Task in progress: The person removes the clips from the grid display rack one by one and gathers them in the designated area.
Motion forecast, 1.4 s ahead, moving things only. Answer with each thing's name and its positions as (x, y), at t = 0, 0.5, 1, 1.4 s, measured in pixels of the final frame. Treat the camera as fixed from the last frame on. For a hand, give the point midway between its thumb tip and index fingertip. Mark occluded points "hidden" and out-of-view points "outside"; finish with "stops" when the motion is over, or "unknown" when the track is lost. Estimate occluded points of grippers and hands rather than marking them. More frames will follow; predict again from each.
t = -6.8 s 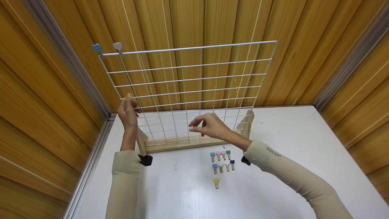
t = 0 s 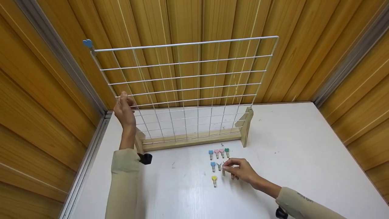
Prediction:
white heart clip: (223, 168) (224, 178) stops
right hand: (226, 170) (227, 177) stops

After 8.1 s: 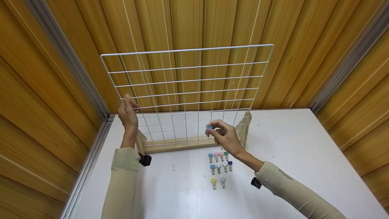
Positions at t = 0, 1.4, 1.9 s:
blue heart clip: (209, 129) (233, 171) (235, 179)
right hand: (211, 131) (235, 172) (236, 178)

